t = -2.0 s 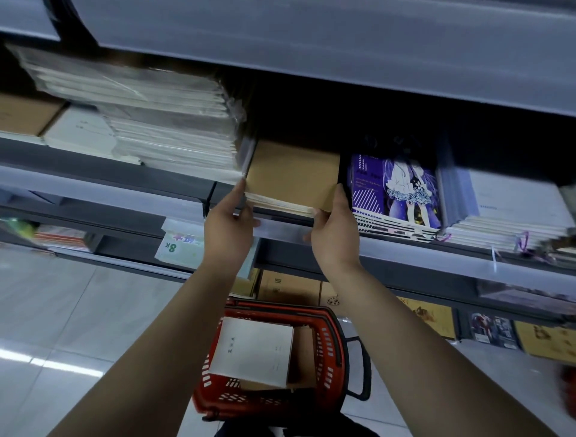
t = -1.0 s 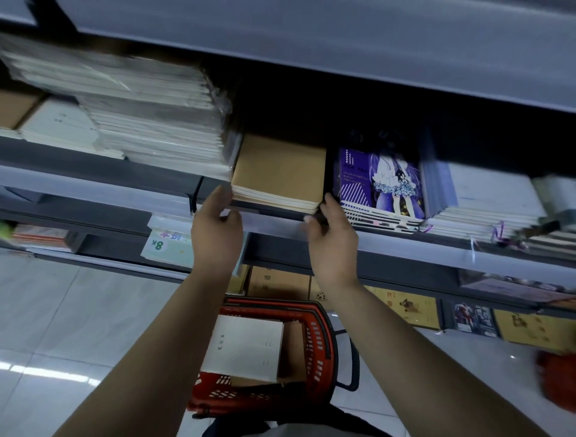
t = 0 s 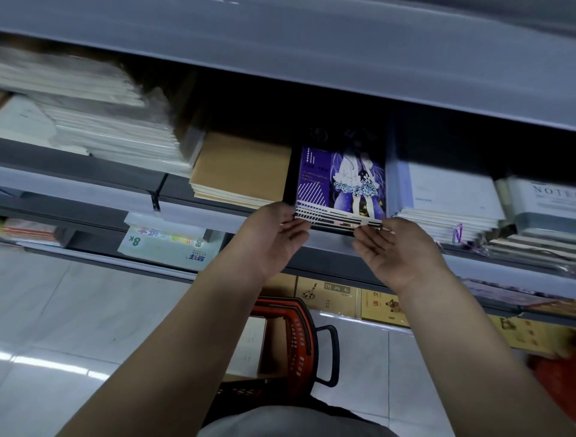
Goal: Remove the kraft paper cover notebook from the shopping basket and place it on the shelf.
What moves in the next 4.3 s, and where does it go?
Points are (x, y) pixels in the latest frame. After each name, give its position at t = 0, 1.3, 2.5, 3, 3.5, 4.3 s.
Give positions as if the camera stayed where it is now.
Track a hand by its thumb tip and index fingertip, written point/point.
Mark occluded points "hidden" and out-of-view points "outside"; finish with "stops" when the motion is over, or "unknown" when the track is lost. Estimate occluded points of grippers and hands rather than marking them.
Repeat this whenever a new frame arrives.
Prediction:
stack of purple illustrated notebooks: (341, 180) (336, 174) (332, 174) stops
left hand: (298, 210)/(308, 215) (299, 215)/(309, 212) (302, 229)/(305, 205) (284, 216)/(280, 195) (282, 202)/(286, 198) (295, 211)/(293, 203)
right hand: (375, 218)/(363, 218) (349, 214)/(339, 210) (347, 223)/(356, 206) (351, 216)/(370, 196) (356, 218)/(368, 201) (358, 223)/(366, 208)

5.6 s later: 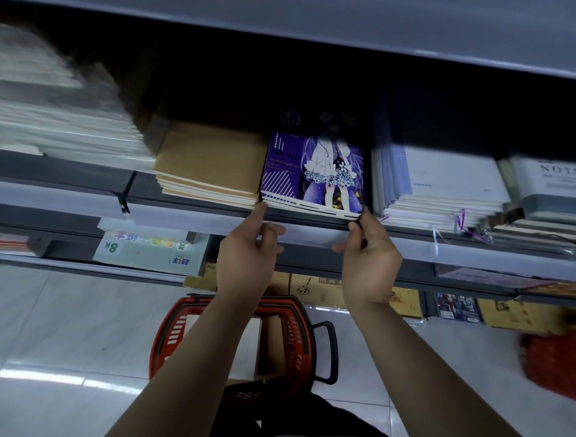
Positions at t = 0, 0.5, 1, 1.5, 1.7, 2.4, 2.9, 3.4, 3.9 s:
left hand: (268, 223)/(265, 196) (268, 219)/(267, 185) (274, 221)/(275, 187) (282, 219)/(287, 201) (279, 220)/(281, 200) (227, 264)/(228, 217) outside/(145, 320) outside/(183, 416) outside
right hand: (357, 224)/(363, 206) (354, 216)/(362, 204) (351, 216)/(357, 199) (347, 216)/(358, 202) (347, 218)/(358, 203) (327, 287)/(350, 248) outside/(325, 369) outside outside

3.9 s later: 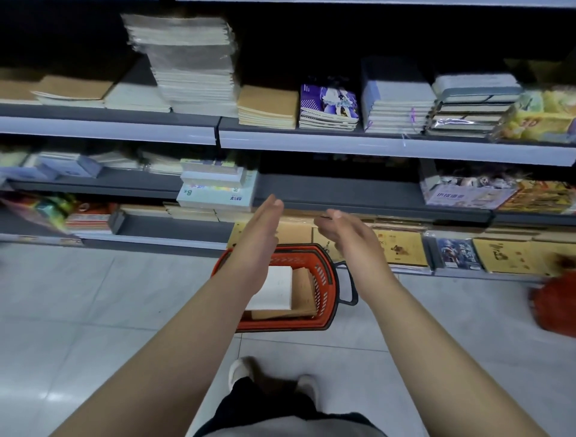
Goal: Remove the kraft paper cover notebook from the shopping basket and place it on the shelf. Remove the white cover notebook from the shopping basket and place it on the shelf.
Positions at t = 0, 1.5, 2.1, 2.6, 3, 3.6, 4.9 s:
left hand: (281, 200)/(278, 193) (181, 135)/(201, 133) (164, 100)/(191, 103) (184, 94)/(209, 101) (213, 107)/(232, 117) (249, 134)/(255, 139) (271, 223)/(270, 236)
right hand: (332, 210)/(319, 215) (237, 157)/(230, 158) (215, 109)/(212, 110) (240, 105)/(232, 107) (268, 116)/(259, 120) (292, 137)/(284, 141) (309, 235)/(305, 241)

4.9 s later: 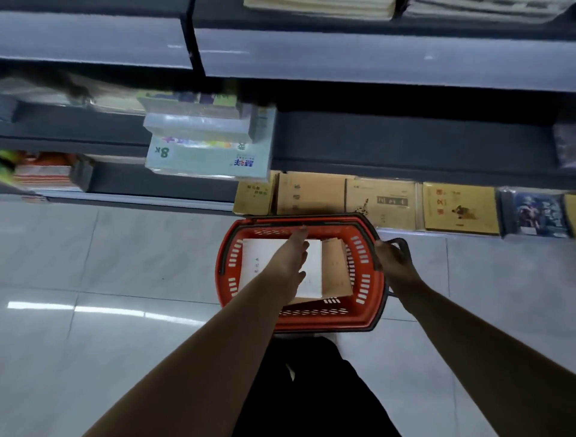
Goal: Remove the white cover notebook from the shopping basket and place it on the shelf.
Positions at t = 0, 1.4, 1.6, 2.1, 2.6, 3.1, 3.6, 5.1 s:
red shopping basket: (301, 273) (293, 271) (286, 272) (273, 268) (257, 263) (220, 260) (172, 256) (126, 254)
white cover notebook: (277, 268) (277, 268) (273, 266) (264, 260) (248, 256) (213, 254) (169, 251) (121, 246)
left hand: (310, 222)/(304, 231) (304, 270)/(300, 268) (302, 270)/(298, 267) (294, 264)/(289, 260) (277, 263)/(275, 260) (243, 262)/(240, 263) (197, 259)/(197, 264) (144, 256)/(150, 250)
right hand: (372, 238)/(365, 246) (372, 259)/(375, 256) (362, 266)/(373, 255) (349, 269)/(361, 255) (327, 267)/(340, 254) (290, 255)/(301, 246) (240, 249)/(251, 241) (183, 261)/(202, 241)

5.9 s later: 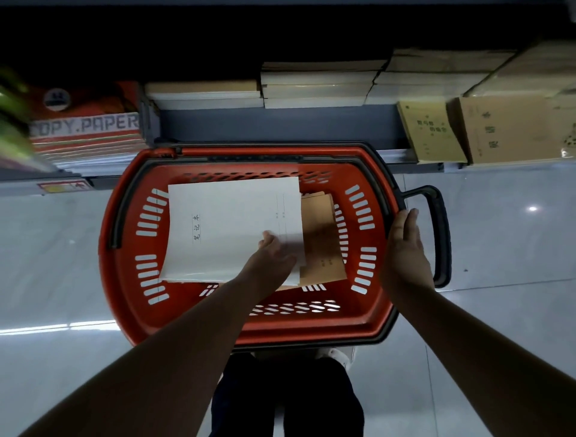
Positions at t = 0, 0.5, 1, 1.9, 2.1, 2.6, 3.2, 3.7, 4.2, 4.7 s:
white cover notebook: (233, 232) (229, 232) (226, 233) (253, 222) (264, 210) (325, 174) hidden hidden hidden hidden

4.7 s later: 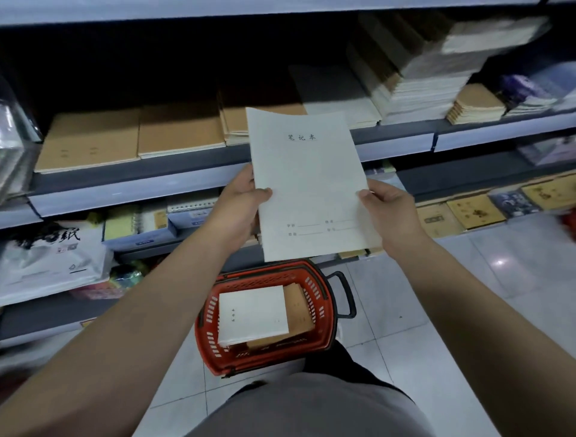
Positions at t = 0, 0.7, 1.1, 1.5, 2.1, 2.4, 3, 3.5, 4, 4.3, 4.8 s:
white cover notebook: (311, 184) (343, 130) (350, 120) (347, 106) (338, 94) (338, 93) (340, 85) (338, 93) (338, 93) (338, 93) hidden
left hand: (270, 193)/(276, 165) (319, 139)/(323, 111) (352, 162)/(321, 115) (338, 147)/(330, 126) (331, 143)/(322, 119) (330, 145)/(320, 120) (331, 134)/(319, 113) (329, 112)/(315, 103) (281, 151)/(265, 147) (251, 206)/(240, 202) (244, 254)/(244, 255)
right hand: (364, 190)/(356, 181) (384, 131)/(377, 127) (384, 127)/(388, 122) (380, 139)/(380, 132) (374, 131)/(371, 128) (380, 135)/(368, 127) (364, 114)/(360, 113) (365, 103)/(355, 102) (315, 153)/(307, 146) (281, 202)/(280, 195) (271, 243)/(271, 238)

